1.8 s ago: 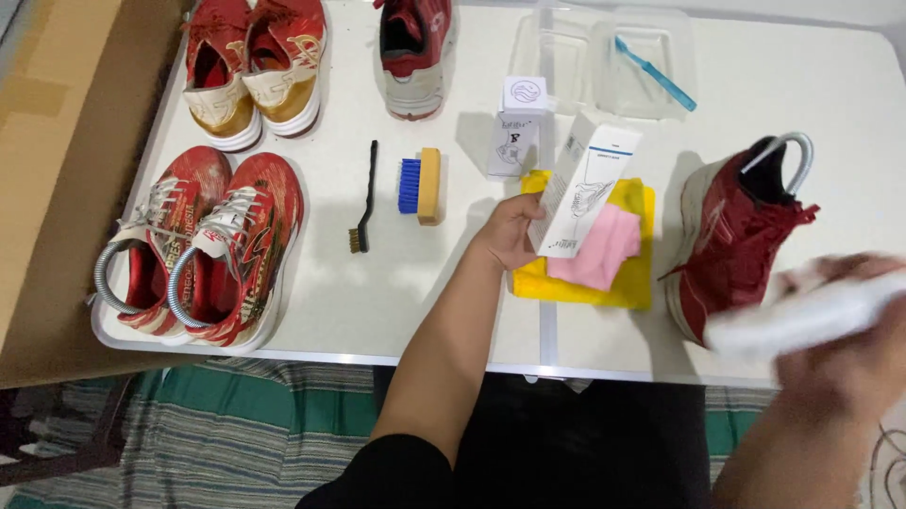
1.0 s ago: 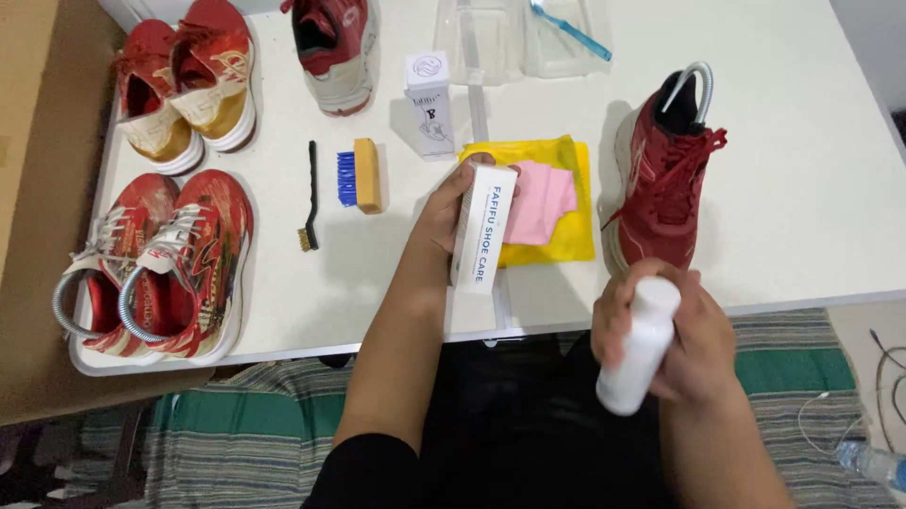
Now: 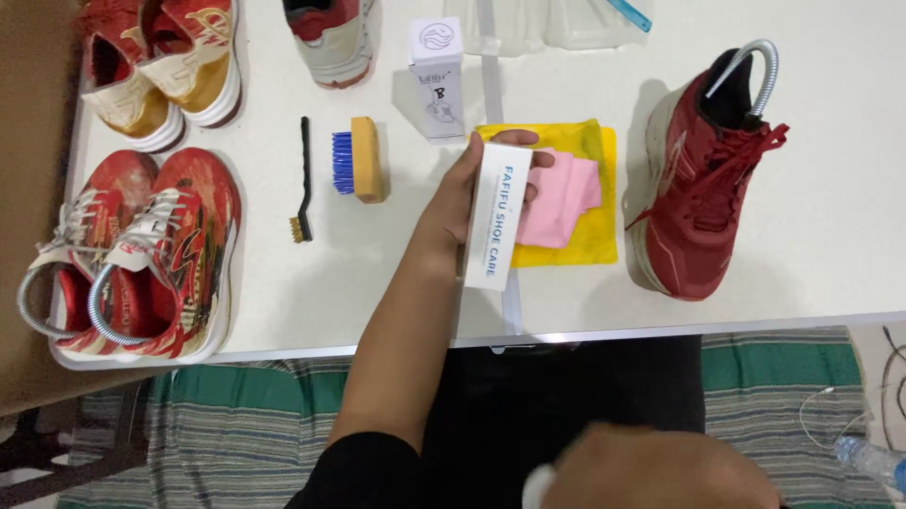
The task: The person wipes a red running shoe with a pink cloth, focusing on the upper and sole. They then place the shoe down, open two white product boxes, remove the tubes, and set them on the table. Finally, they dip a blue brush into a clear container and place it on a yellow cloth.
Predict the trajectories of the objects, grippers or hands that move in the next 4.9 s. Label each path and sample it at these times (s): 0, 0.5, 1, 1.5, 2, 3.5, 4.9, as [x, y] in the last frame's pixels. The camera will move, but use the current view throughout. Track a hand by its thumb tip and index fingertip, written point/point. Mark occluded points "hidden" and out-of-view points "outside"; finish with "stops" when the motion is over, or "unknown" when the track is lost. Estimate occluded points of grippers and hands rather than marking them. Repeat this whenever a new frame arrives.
white plastic bottle: [538, 488] [616, 261] [612, 256] [608, 269] [632, 269] [611, 281] [664, 267]
white shoe care box with blue stripe: [497, 216] [503, 229] [501, 236] [515, 268] [519, 270] [525, 315] [525, 310]
left hand: [475, 132]/[533, 139] [499, 166]/[543, 160] [501, 190]/[541, 175] [530, 243]/[565, 234] [530, 257]/[574, 237] [543, 306]/[560, 298] [544, 305]/[597, 252]
right hand: outside/[629, 488] [601, 226]/[604, 212] [584, 226]/[604, 192] [564, 244]/[575, 210] [579, 250]/[590, 217] [600, 301]/[578, 263] [625, 239]/[630, 218]

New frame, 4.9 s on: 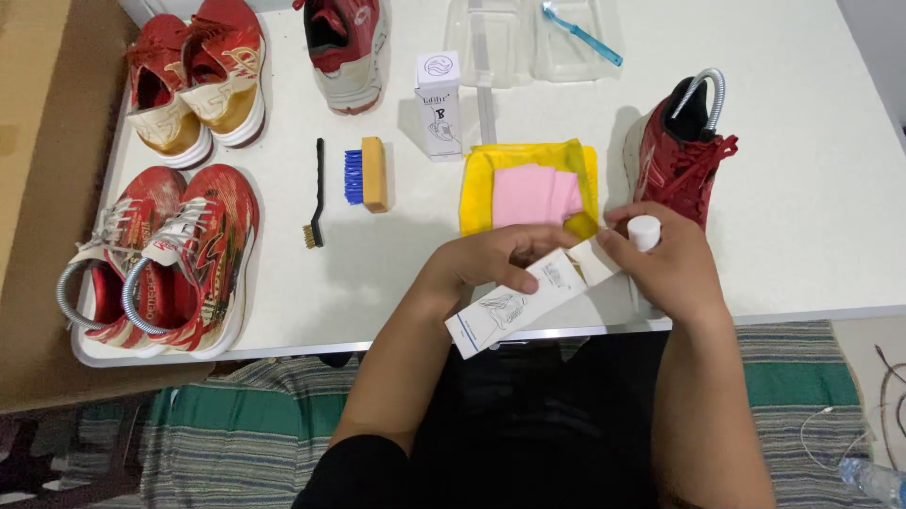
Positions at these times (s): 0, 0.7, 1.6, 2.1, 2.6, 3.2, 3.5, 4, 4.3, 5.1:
white plastic bottle: [641, 257] [690, 241] [645, 243] [618, 252] [635, 253] hidden hidden hidden hidden hidden
white shoe care box with blue stripe: [518, 300] [520, 334] [512, 332] [510, 333] [516, 326] [546, 275] [577, 259] [592, 256] [595, 260] [582, 267]
left hand: [534, 290]/[582, 246] [528, 316]/[555, 263] [525, 322]/[553, 272] [521, 320]/[554, 276] [527, 311]/[554, 263] [549, 281]/[560, 197] [570, 294]/[569, 246] [586, 245]/[577, 215] [580, 257]/[598, 234] [562, 276]/[582, 251]
right hand: [605, 233]/[610, 216] [716, 236]/[746, 202] [664, 244]/[684, 212] [637, 250]/[653, 219] [660, 247]/[674, 215] [576, 257]/[613, 208] [583, 271]/[596, 243] [599, 273]/[614, 250] [611, 274]/[632, 219] [581, 280]/[587, 258]

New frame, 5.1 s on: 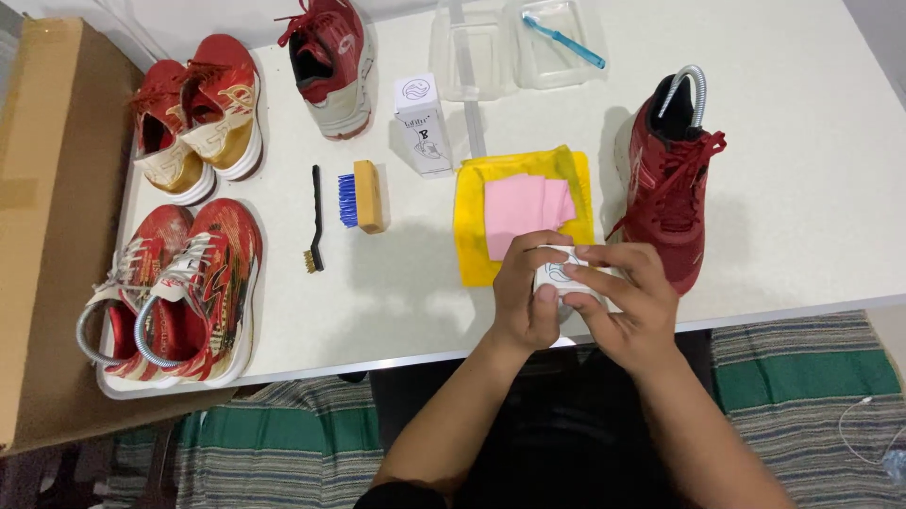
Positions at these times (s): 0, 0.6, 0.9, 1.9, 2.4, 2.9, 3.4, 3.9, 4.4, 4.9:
white shoe care box with blue stripe: [565, 280] [559, 281] [562, 283] [571, 257] [569, 257] [585, 252] [569, 267] [557, 259] [595, 231] [504, 190]
white shoe care box marked B: [423, 127] [423, 127] [423, 127] [423, 127] [417, 130] [471, 214] [522, 279] [504, 276] [537, 247] [451, 193]
left hand: [543, 292]/[564, 263] [538, 296]/[564, 261] [538, 289]/[564, 260] [474, 208]/[473, 209] [445, 124]/[421, 89] [466, 182]/[437, 148] [554, 279]/[505, 206] [525, 264]/[466, 196] [578, 290]/[507, 225] [500, 241]/[426, 197]
right hand: [566, 292]/[569, 270] [562, 293]/[566, 276] [563, 299]/[588, 263] [534, 298]/[573, 245] [533, 295]/[569, 251] [564, 283]/[619, 238] [563, 296]/[570, 245] [554, 309]/[569, 244] [558, 310]/[574, 255] [581, 295]/[571, 237]

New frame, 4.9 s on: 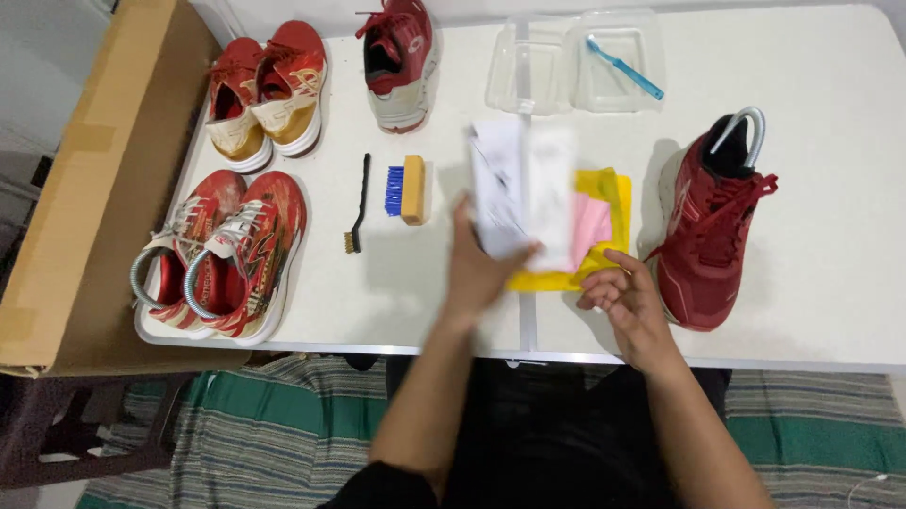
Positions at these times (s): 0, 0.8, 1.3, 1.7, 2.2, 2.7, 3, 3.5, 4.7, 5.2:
white shoe care box with blue stripe: [551, 197] [483, 185] [483, 196] [483, 196] [483, 196] [483, 196] [483, 196] [484, 201] [489, 194] [489, 194]
white shoe care box marked B: [500, 191] [452, 185] [451, 198] [455, 205] [454, 204] [454, 208] [455, 209] hidden [445, 196] [445, 196]
wooden brush with blue bristles: [406, 189] [406, 189] [406, 189] [406, 189] [406, 189] [406, 189] [406, 189] [406, 189] [406, 189] [393, 176]
left hand: [543, 242]/[475, 192] [488, 209]/[442, 175] [476, 137]/[473, 133] [469, 140]/[465, 142] [466, 141]/[462, 141] [471, 140]/[463, 139] [472, 131]/[466, 140] [504, 149]/[485, 148] [585, 380]/[610, 380] [416, 189]/[402, 170]
right hand: [612, 309]/[609, 252] [597, 303]/[589, 271] [598, 299]/[591, 273] [599, 298]/[593, 274] [594, 296]/[590, 274] [591, 297]/[588, 275] [591, 295]/[589, 274] [593, 296]/[590, 275] [625, 298]/[622, 286] [591, 308]/[591, 300]

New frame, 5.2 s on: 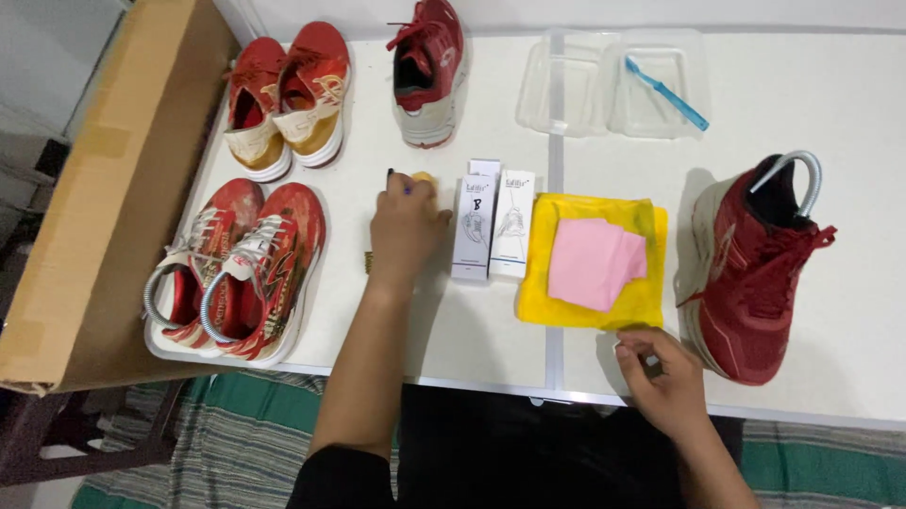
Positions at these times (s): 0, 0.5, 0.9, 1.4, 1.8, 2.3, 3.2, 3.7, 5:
wooden brush with blue bristles: [419, 201] [438, 139] [685, 41] [687, 71] [687, 76] [685, 90] [688, 87] [693, 84] [702, 97]
blue toothbrush: [667, 95] [667, 95] [667, 95] [677, 103] [657, 107] [664, 98] [710, 81] stops
left hand: [442, 215]/[428, 195] [452, 165]/[439, 120] [655, 64]/[693, 24] [658, 73]/[684, 80] [656, 82]/[674, 84] [686, 88]/[695, 89] [675, 101]/[708, 88] [695, 96]/[711, 84] [686, 108]/[721, 94]
right hand: [621, 351]/[621, 342] outside [833, 192]/[824, 186] [824, 180]/[815, 178] [820, 185]/[812, 180] stops

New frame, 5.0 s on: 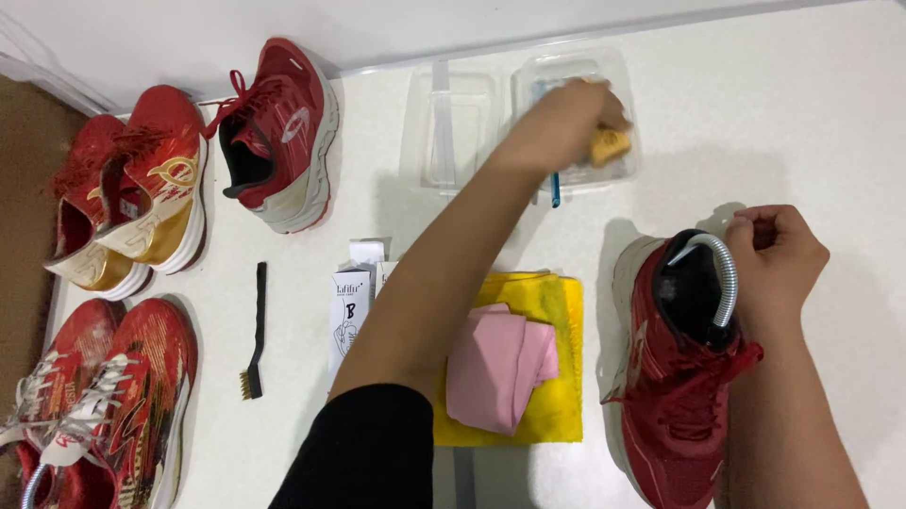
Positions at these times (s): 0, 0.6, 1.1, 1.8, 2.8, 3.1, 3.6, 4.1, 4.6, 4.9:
left hand: [587, 145]/[627, 122] [593, 136]/[625, 114] [612, 130]/[625, 117] [618, 131]/[623, 124] [617, 129]/[617, 129] [625, 128]/[629, 126] [609, 148]/[633, 127] [618, 144]/[631, 132] [619, 126]/[625, 113] [598, 139]/[631, 122]

